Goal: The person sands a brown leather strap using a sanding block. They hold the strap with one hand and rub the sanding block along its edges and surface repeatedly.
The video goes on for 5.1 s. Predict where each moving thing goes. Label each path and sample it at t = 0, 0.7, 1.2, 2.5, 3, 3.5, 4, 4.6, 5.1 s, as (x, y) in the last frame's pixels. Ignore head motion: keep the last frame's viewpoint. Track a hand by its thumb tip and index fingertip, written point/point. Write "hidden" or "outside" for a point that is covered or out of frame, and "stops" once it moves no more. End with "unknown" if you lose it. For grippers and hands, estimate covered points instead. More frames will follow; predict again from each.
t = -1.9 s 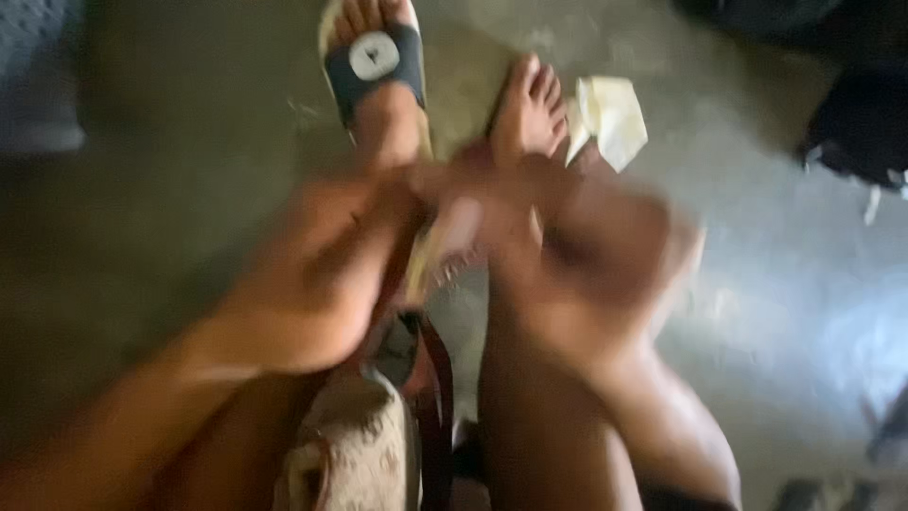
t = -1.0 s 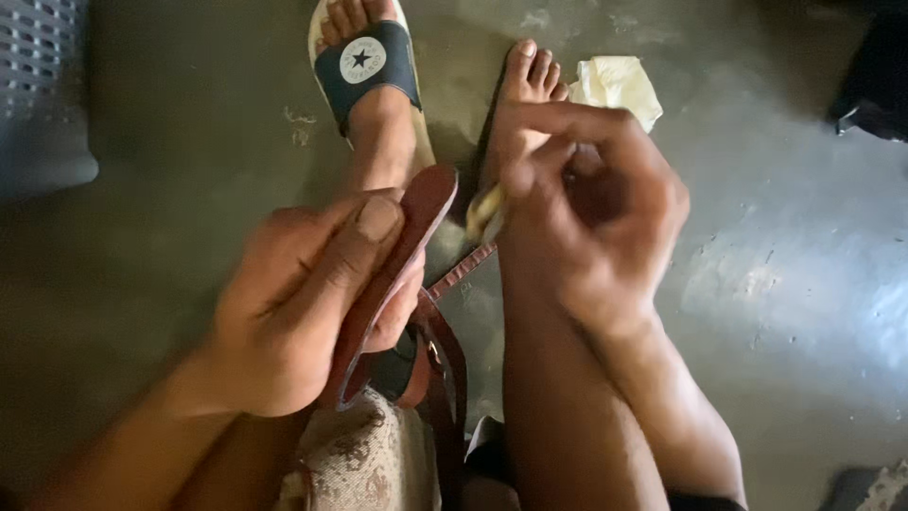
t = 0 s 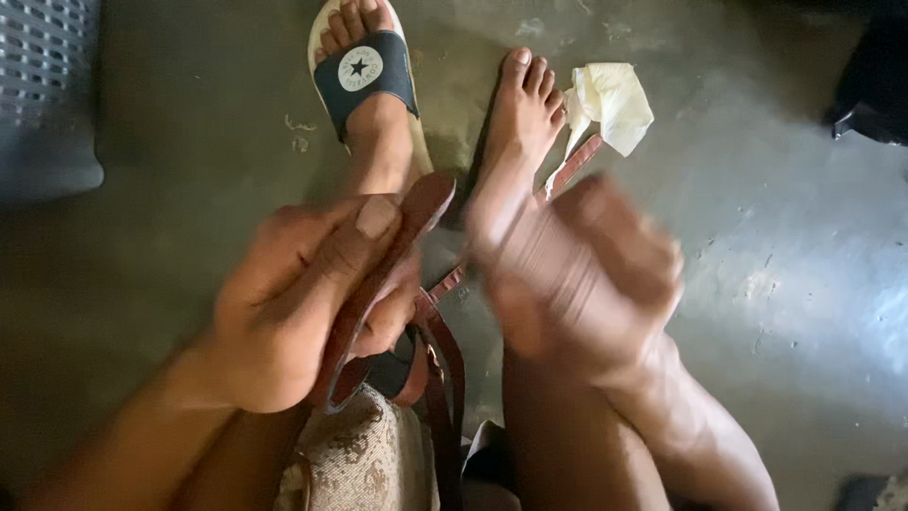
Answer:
brown leather strap: (380, 281) (348, 278) (326, 285) (325, 289) (342, 296) (342, 309) (339, 288) (328, 293) (334, 302)
small gray and yellow sanding block: hidden (479, 211) (488, 255) (363, 232) (406, 199) (390, 276) (420, 199) (392, 203) (375, 261)
left hand: (381, 214)/(376, 308) (351, 212)/(344, 299) (343, 207)/(353, 292) (337, 193)/(362, 282) (357, 216)/(370, 307) (362, 219)/(366, 311) (354, 230)/(390, 298) (345, 223)/(354, 264) (338, 216)/(377, 274)
right hand: (501, 200)/(487, 188) (504, 175)/(500, 153) (524, 207)/(552, 175) (398, 113)/(427, 132) (431, 105)/(433, 176) (442, 131)/(463, 172) (469, 87)/(449, 201) (442, 144)/(422, 195) (433, 102)/(448, 158)

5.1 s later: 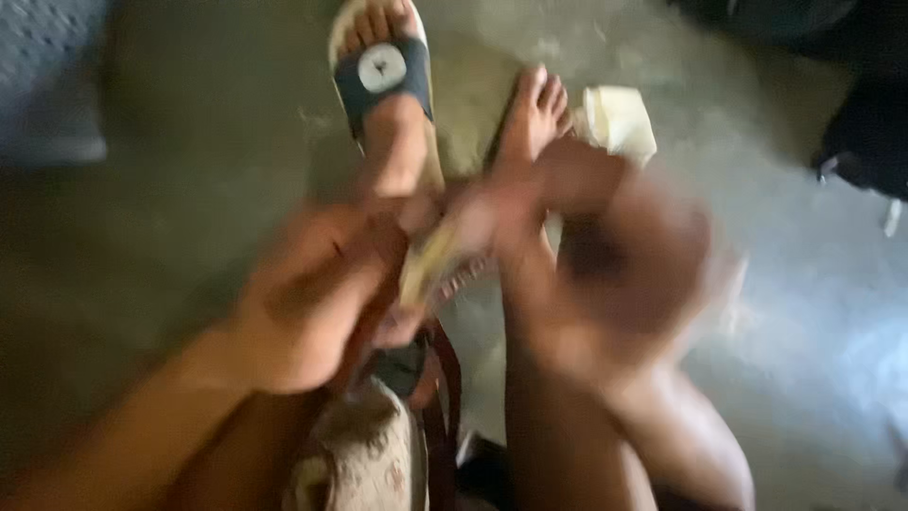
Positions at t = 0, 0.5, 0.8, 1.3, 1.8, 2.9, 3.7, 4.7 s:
brown leather strap: (386, 295) (384, 283) (378, 290) (391, 283) (390, 271) (412, 281) (396, 285) (393, 258)
small gray and yellow sanding block: (430, 260) (439, 223) (428, 254) (445, 220) (447, 206) (532, 259) (448, 242) (474, 194)
left hand: (403, 213)/(423, 273) (412, 211)/(405, 292) (408, 212)/(395, 296) (419, 210)/(405, 299) (415, 204)/(406, 294) (422, 218)/(397, 323) (406, 220)/(406, 298) (392, 190)/(404, 279)
right hand: (504, 116)/(510, 169) (490, 179)/(484, 193) (509, 132)/(510, 178) (487, 175)/(480, 194) (481, 138)/(511, 149) (545, 263)/(569, 214) (483, 220)/(516, 203) (481, 217)/(523, 165)

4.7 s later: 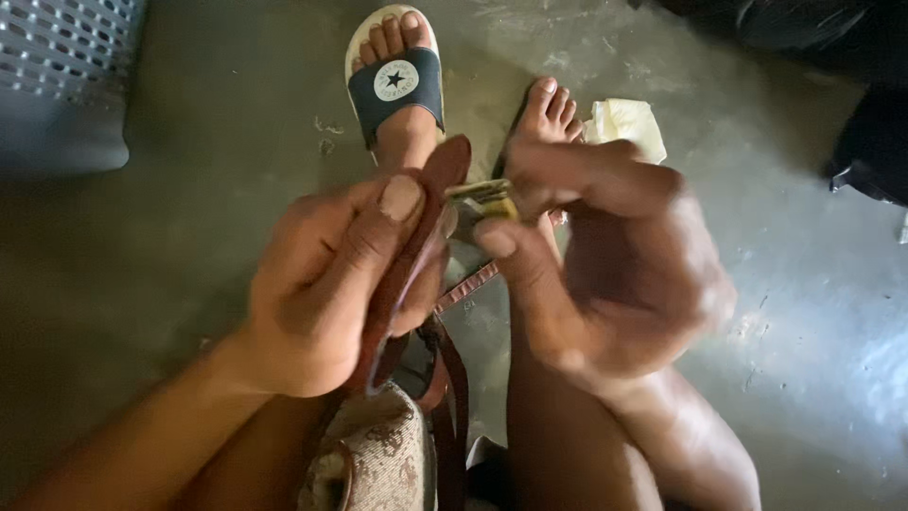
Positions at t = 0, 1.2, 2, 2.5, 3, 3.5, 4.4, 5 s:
brown leather strap: (406, 263) (420, 275) (415, 286) (403, 282) (406, 274) (409, 260) (414, 249) (411, 297)
small gray and yellow sanding block: (484, 200) (509, 222) (454, 245) (447, 244) (451, 231) (483, 177) (487, 171) (458, 266)
left hand: (405, 197)/(415, 282) (413, 233)/(421, 304) (411, 230)/(425, 291) (398, 214)/(416, 278) (408, 213)/(426, 285) (412, 227)/(416, 294) (417, 214)/(421, 296) (413, 223)/(421, 297)
right hand: (491, 223)/(531, 173) (520, 231)/(532, 217) (476, 226)/(500, 213) (474, 199)/(496, 190) (474, 191)/(501, 188) (494, 202)/(508, 199) (499, 203)/(518, 204) (486, 216)/(496, 203)

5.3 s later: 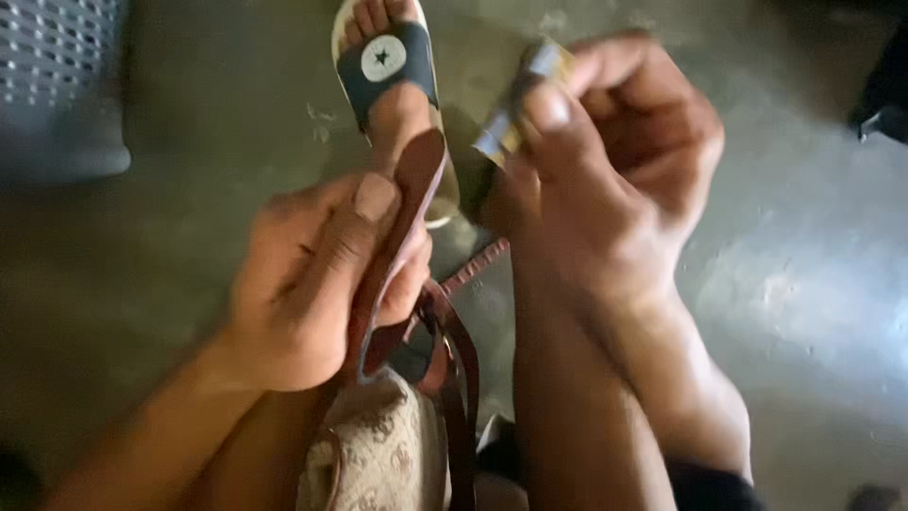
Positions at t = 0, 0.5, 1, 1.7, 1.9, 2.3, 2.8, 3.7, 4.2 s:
brown leather strap: (392, 244) (409, 253) (415, 273) (405, 280) (403, 275) (404, 275) (398, 269) (401, 273) (396, 257)
small gray and yellow sanding block: (521, 104) (471, 190) (459, 240) (434, 285) (427, 298) (441, 258) (430, 275) (442, 272) (447, 213)
left hand: (386, 203)/(401, 280) (408, 208)/(406, 278) (411, 218)/(407, 290) (405, 217)/(415, 280) (402, 225)/(410, 289) (404, 210)/(402, 279) (403, 206)/(414, 272) (409, 215)/(405, 285) (400, 219)/(404, 287)
right hand: (530, 111)/(543, 121) (470, 217)/(493, 202) (467, 233)/(486, 217) (455, 220)/(474, 214) (444, 230)/(461, 245) (441, 258)/(458, 238) (446, 218)/(466, 216) (452, 233)/(472, 223) (459, 227)/(478, 208)

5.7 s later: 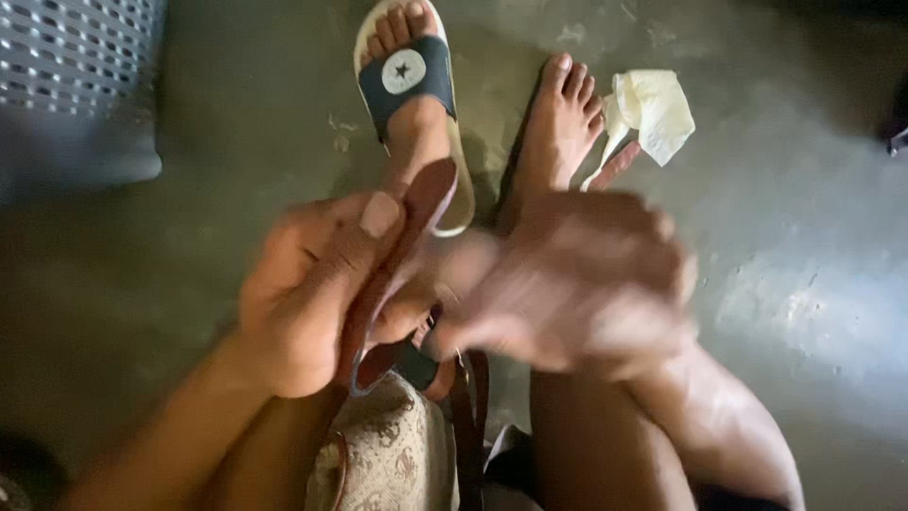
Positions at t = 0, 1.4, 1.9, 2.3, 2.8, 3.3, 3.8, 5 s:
brown leather strap: (393, 267) (382, 269) (425, 245) (461, 266) (475, 281) (439, 249) (417, 140) (415, 164)
small gray and yellow sanding block: hidden (506, 235) (505, 264) (528, 253) (560, 243) (560, 211) (517, 184) (568, 118)
left hand: (378, 217)/(395, 295) (364, 216)/(402, 236) (402, 226)/(378, 278) (454, 257)/(422, 301) (467, 288)/(476, 278) (431, 226)/(405, 277) (414, 163)/(415, 165) (383, 140)/(414, 192)
right hand: (404, 281)/(518, 132) (430, 253)/(456, 224) (445, 323)/(442, 282) (473, 319)/(463, 277) (507, 294)/(512, 247) (566, 124)/(556, 211) (508, 200)/(502, 169) (567, 123)/(564, 161)

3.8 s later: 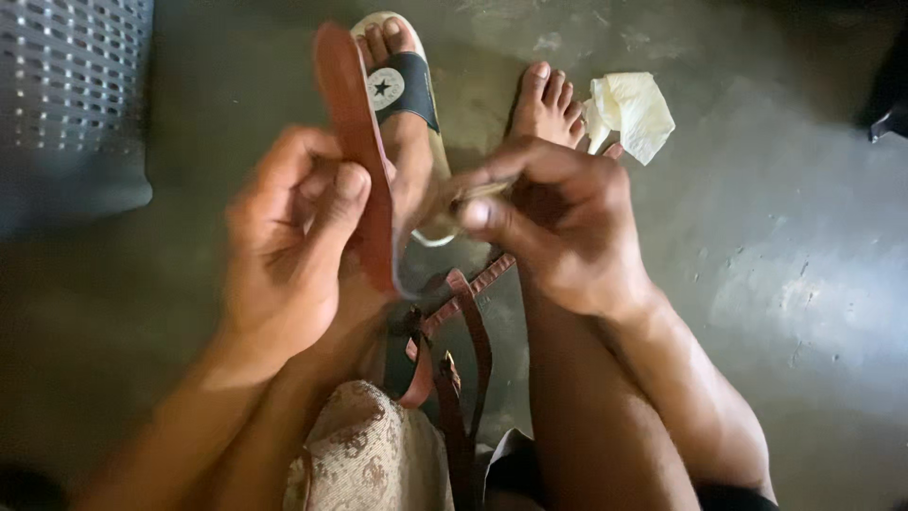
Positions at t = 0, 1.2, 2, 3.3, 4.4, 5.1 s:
brown leather strap: (369, 163) (362, 188) (382, 182) (414, 181) (433, 323) (493, 330)
small gray and yellow sanding block: (471, 199) (506, 136) (359, 304) (378, 308) (480, 427) (445, 437)
left hand: (366, 185)/(370, 187) (326, 168)/(367, 213) (353, 168)/(363, 219) (374, 194)/(375, 226) (394, 325)/(426, 377) (459, 326)/(447, 367)
right hand: (463, 215)/(457, 185) (501, 142)/(510, 175) (357, 319)/(365, 310) (373, 351)/(393, 312) (496, 466)/(488, 414) (464, 468)/(468, 426)

